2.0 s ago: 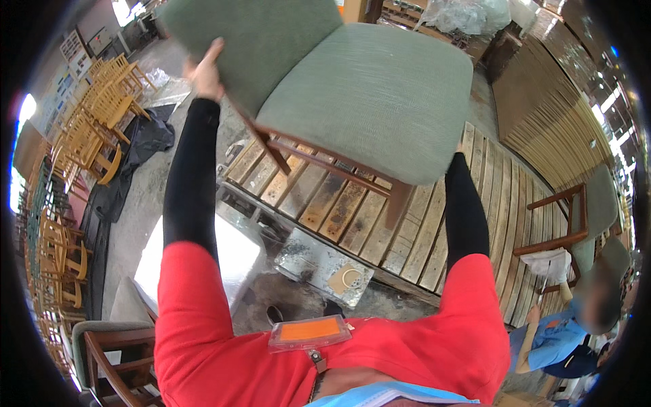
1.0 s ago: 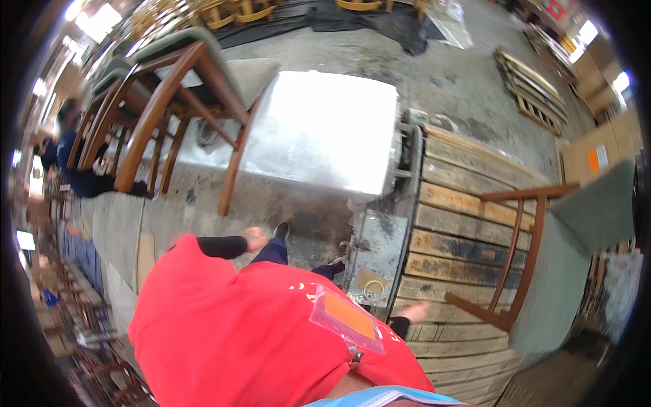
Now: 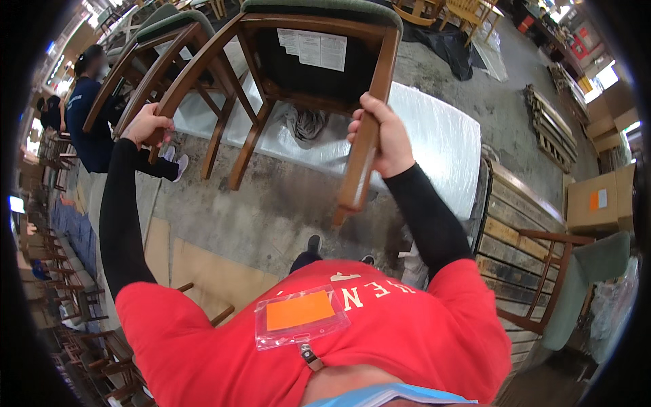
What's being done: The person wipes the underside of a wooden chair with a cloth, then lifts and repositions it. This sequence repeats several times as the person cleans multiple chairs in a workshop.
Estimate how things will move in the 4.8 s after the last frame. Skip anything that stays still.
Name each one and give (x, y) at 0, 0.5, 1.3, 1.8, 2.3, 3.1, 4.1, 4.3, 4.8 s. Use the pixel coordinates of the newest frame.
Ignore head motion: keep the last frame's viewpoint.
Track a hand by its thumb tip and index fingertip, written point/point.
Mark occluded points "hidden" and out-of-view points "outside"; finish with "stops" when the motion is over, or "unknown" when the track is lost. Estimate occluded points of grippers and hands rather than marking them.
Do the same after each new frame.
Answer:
wooden chair with green upholstery: (305, 71) (410, 103) (465, 121) (464, 114) stops
wooden chair with green upholstery: (168, 71) (168, 71) (168, 71) (168, 71) (168, 71) (155, 64) (285, 59) (291, 56) (287, 54)
grey cleaning cloth: (305, 124) (305, 124) (305, 124) (305, 124) (305, 124) hidden hidden hidden (397, 154)
left hand: (173, 121)/(170, 115) (277, 160)/(266, 154) (393, 128)/(389, 148) (185, 268)/(196, 276) (108, 184)/(115, 195) (96, 120)/(99, 120) (155, 101)/(156, 104) (159, 98)/(159, 103) (149, 101)/(153, 81)
right hand: (364, 99)/(364, 104) (509, 164)/(494, 157) (550, 179)/(532, 173) (380, 270)/(385, 270) (268, 138)/(273, 151) (133, 92)/(150, 90) (347, 84)/(335, 87) (366, 87)/(342, 85) (390, 158)/(400, 149)

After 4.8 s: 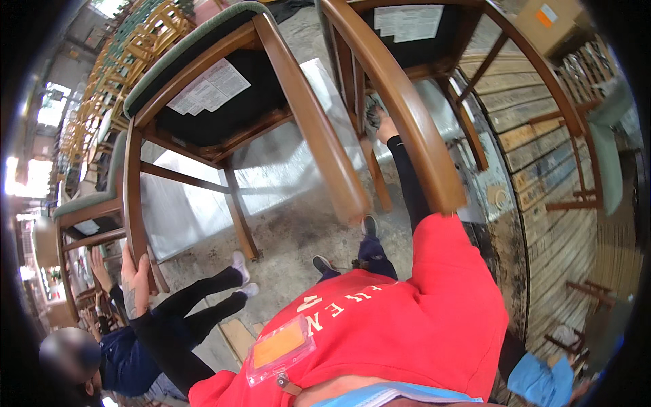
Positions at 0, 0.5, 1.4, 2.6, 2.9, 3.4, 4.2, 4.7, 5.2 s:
grey cleaning cloth: (374, 114) (355, 112) (271, 109) (248, 55) (173, 137) (114, 210) (125, 271) (174, 276) (158, 175)
left hand: (142, 257)/(129, 238) (131, 259)/(123, 242) (155, 247)/(141, 224) (151, 246)/(137, 226) (113, 268)/(103, 247) (124, 316)/(105, 298) (121, 315)/(98, 282) (115, 284)/(105, 244) (116, 292)/(113, 257)
right hand: (377, 125)/(379, 110) (407, 127)/(397, 125) (316, 94)/(283, 56) (274, 30)/(272, 19) (189, 90)/(173, 90) (140, 239)/(150, 217) (154, 270)/(135, 257) (170, 252)/(169, 248) (179, 193)/(179, 173)

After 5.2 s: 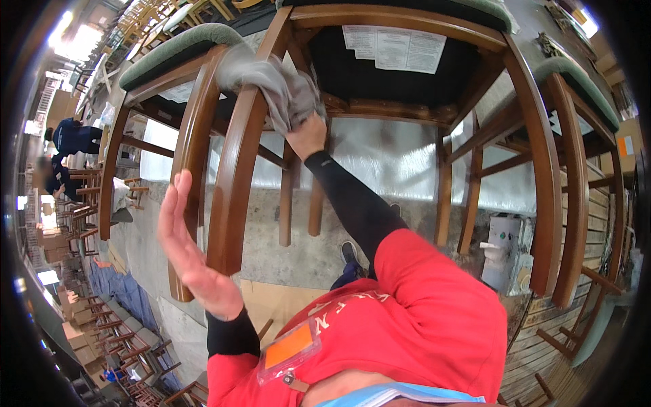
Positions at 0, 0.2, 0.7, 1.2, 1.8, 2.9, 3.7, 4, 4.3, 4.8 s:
grey cleaning cloth: (277, 86) (335, 129) (339, 105) (316, 78) (509, 135) (446, 184) (488, 65) (443, 125) (419, 148) (386, 159)
left hand: (182, 283)/(171, 183) (188, 256)/(189, 157) (177, 276)/(173, 179) (182, 279)/(188, 194) (202, 249)/(213, 177) (254, 208)/(246, 127) (262, 210)/(253, 147) (264, 215)/(254, 152) (266, 212)/(259, 146) (266, 214)/(254, 150)
right hand: (279, 119)/(294, 97) (311, 132)/(315, 126) (296, 107)/(310, 92) (277, 97)/(286, 78) (507, 139)/(515, 134) (434, 171)/(438, 165) (504, 73)/(502, 70) (457, 121)/(444, 129) (420, 135)/(422, 143) (385, 173)/(400, 154)

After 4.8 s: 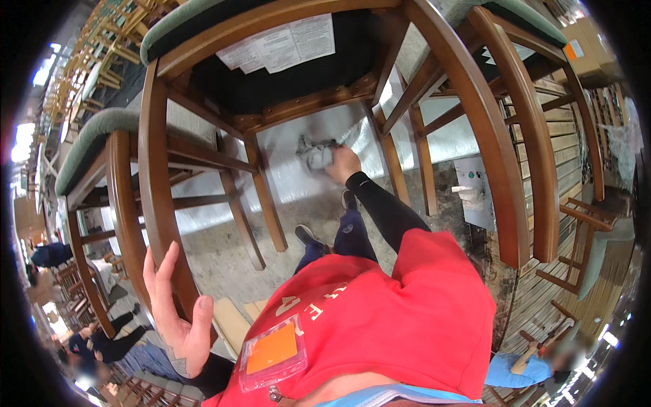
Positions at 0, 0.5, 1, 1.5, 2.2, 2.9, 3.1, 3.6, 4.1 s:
grey cleaning cloth: (317, 156) (374, 33) (367, 60) outside (207, 103) (215, 81) (247, 131) (349, 106) (267, 117)
left hand: (205, 300)/(171, 249) (202, 299)/(169, 251) (208, 300)/(174, 252) (207, 297)/(173, 248) (204, 292)/(176, 248) (200, 309)/(181, 258) (196, 313)/(180, 263) (190, 300)/(184, 258) (186, 304)/(177, 263)
right hand: (322, 171)/(330, 145) (366, 30)/(391, 30) (386, 53)/(385, 52) (302, 26)/outside (191, 113)/(183, 86) (207, 123)/(201, 121) (243, 145)/(241, 143) (343, 122)/(338, 109) (259, 130)/(258, 124)

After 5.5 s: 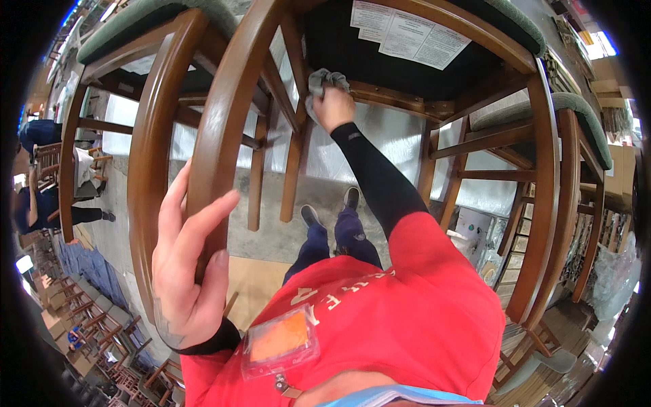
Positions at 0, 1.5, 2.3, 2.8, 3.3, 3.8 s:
grey cleaning cloth: (325, 86) (326, 103) (324, 95) (332, 101) (419, 116) (417, 112)
left hand: (213, 264)/(228, 196) (210, 259)/(231, 196) (215, 259)/(235, 198) (205, 259)/(227, 196) (196, 260)/(209, 191) (190, 258)/(205, 193)
right hand: (314, 93)/(322, 79) (322, 88)/(324, 80) (322, 94)/(321, 82) (332, 95)/(332, 82) (419, 130)/(430, 123) (442, 113)/(440, 124)

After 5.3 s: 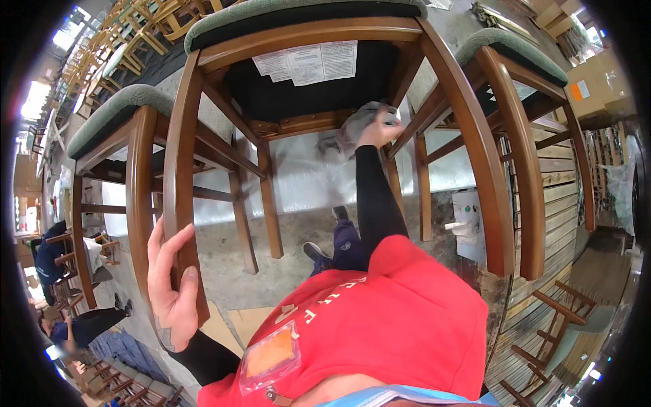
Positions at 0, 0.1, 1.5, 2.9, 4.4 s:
grey cleaning cloth: (361, 124) (363, 123) (374, 59) (371, 64) (230, 84)
left hand: (188, 282)/(188, 233) (188, 281)/(187, 232) (186, 267)/(188, 222) (186, 270)/(189, 227) (195, 267)/(198, 224)
right hand: (382, 109)/(389, 116) (370, 109)/(393, 116) (407, 55)/(399, 42) (405, 40)/(391, 29) (229, 60)/(245, 56)

